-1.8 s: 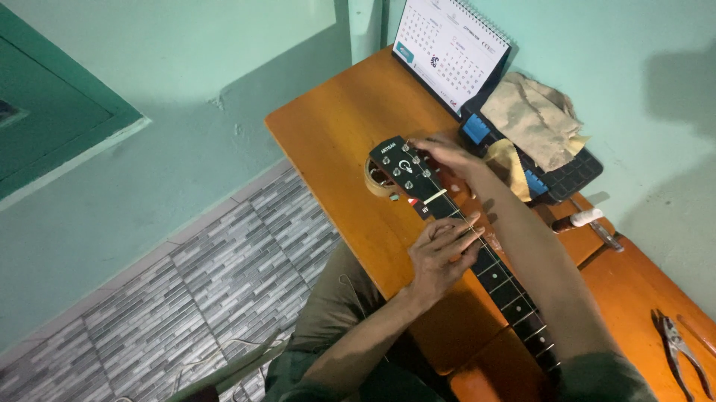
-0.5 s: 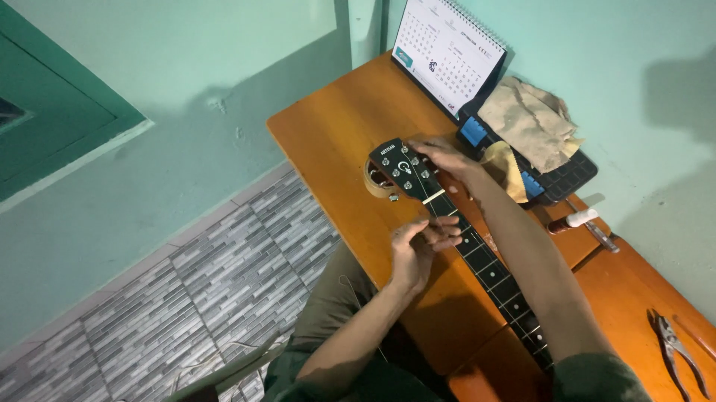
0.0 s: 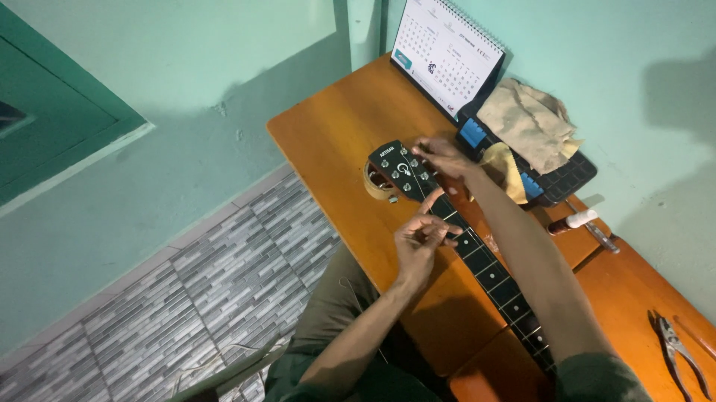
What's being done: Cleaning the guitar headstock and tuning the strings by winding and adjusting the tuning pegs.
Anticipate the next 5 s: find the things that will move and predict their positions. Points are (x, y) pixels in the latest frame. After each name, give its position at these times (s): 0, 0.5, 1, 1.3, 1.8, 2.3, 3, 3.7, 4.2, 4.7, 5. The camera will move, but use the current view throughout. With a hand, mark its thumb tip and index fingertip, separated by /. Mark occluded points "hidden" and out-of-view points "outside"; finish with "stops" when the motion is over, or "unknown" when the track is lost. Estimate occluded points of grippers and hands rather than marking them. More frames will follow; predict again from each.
left hand: (448, 224)/(447, 228) (447, 225)/(451, 233) (448, 222)/(456, 233) (446, 225)/(457, 231) (448, 224)/(457, 231) (450, 232)/(462, 228) (449, 221)/(457, 194) (446, 223)/(456, 198) (446, 223)/(456, 197) (445, 223)/(455, 198) (446, 223)/(441, 187)
right hand: (411, 149)/(413, 154) (422, 162)/(405, 137) (411, 141)/(413, 149) (417, 151)/(417, 146) (412, 150)/(414, 150) (415, 155)/(408, 149) (412, 149)/(401, 142) (412, 139)/(412, 149) (400, 139)/(405, 147) (405, 151)/(405, 155) (415, 144)/(411, 143)

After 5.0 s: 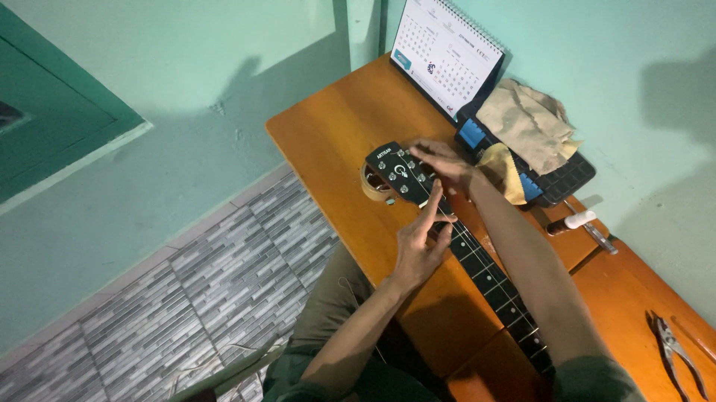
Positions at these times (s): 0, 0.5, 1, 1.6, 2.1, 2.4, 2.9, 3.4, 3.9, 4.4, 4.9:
thin metal guitar string: (463, 236) (455, 242) (458, 247) stops
left hand: (446, 225)/(441, 189) (446, 230)/(444, 220) (463, 236)/(457, 213) (462, 236)/(457, 218) (462, 235)/(456, 217) (462, 235)/(458, 218) (461, 235)/(457, 218) (463, 238)/(458, 222) (459, 240)/(455, 228) stops
right hand: (414, 145)/(410, 145) (408, 153)/(405, 148) (409, 140)/(413, 150) (412, 148)/(413, 151) (407, 154)/(407, 149) (409, 141)/(414, 145) (413, 145)/(415, 150) (413, 155)/(409, 150) (414, 161)/(405, 146) (409, 143)/(411, 148) (411, 144)/(423, 144)

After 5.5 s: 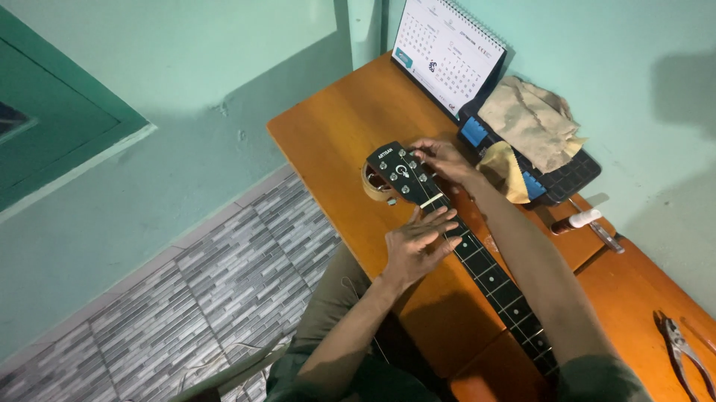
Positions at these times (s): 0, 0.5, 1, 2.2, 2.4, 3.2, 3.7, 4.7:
left hand: (462, 238)/(457, 229) (461, 238)/(456, 229) (460, 240)/(455, 231) (458, 242)/(454, 236) (456, 240)/(451, 237) (455, 237)/(454, 235) (453, 239)/(451, 240) (432, 212)/(427, 203)
right hand: (411, 154)/(407, 153) (412, 146)/(410, 148) (405, 142)/(409, 147) (413, 148)/(415, 157) (413, 149)/(407, 149) (407, 142)/(407, 148) (409, 156)/(405, 148) (407, 139)/(409, 149)

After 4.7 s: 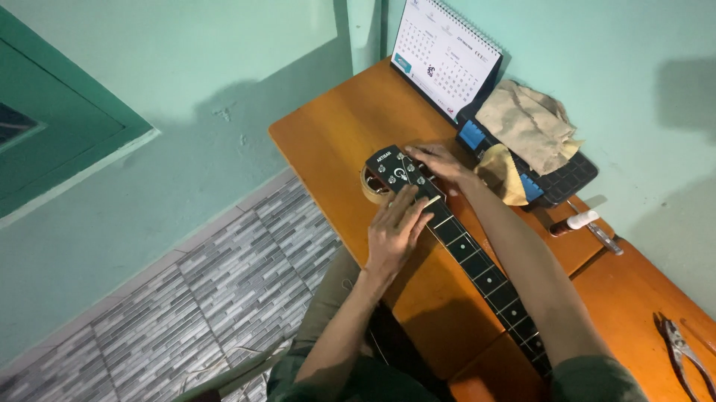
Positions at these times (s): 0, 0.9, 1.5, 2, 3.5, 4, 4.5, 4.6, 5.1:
right hand: (408, 141)/(409, 151) (412, 155)/(411, 155) (412, 152)/(413, 160) (409, 159)/(404, 149) (412, 147)/(415, 152) (409, 159)/(407, 156) (417, 146)/(420, 161) (411, 165)/(405, 146) (403, 142)/(408, 144)

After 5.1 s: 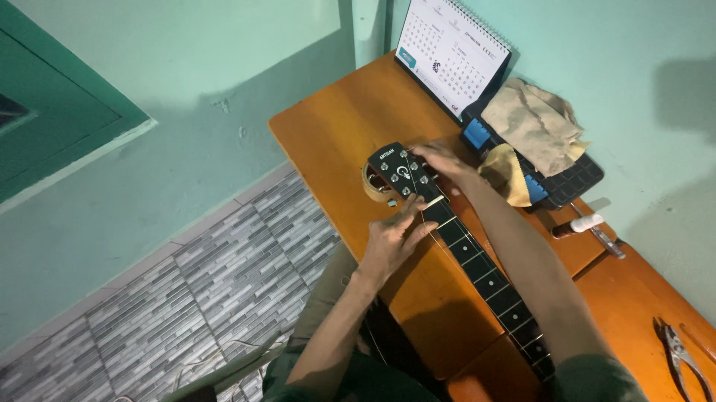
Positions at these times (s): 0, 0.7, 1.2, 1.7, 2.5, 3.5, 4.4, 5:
right hand: (408, 141)/(412, 143) (407, 144)/(416, 143) (414, 147)/(414, 152) (418, 151)/(422, 160) (413, 147)/(414, 157) (414, 158)/(409, 154) (412, 146)/(412, 156) (415, 141)/(418, 146)

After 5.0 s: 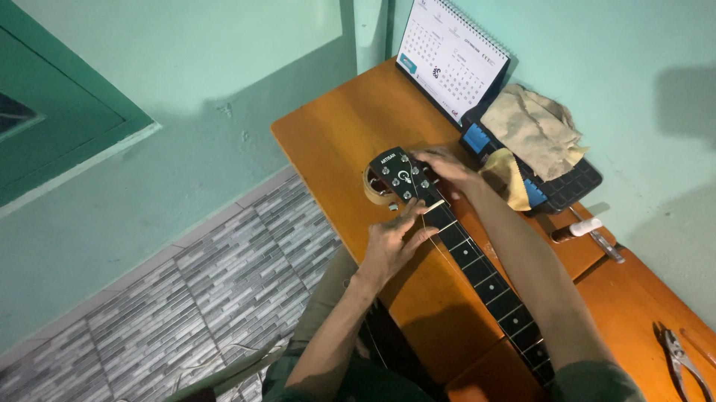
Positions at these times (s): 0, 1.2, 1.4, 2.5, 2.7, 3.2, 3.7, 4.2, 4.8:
thin metal guitar string: (440, 251) (475, 287) (456, 292) (426, 299) (425, 299) (420, 284) (411, 291) (421, 292) (424, 285)
left hand: (438, 232)/(429, 212) (473, 271)/(474, 273) (451, 282)/(446, 282) (415, 279)/(420, 271) (413, 278)/(418, 272) (399, 275)/(429, 255) (427, 227)/(431, 225) (422, 213)/(425, 209) (430, 226)/(425, 221)
right hand: (416, 144)/(419, 149) (418, 150)/(419, 157) (415, 150)/(416, 154) (427, 151)/(432, 155) (442, 220)/(432, 198) (454, 217)/(450, 216) (443, 233)/(443, 231) (440, 236)/(436, 233) (454, 237)/(446, 241)

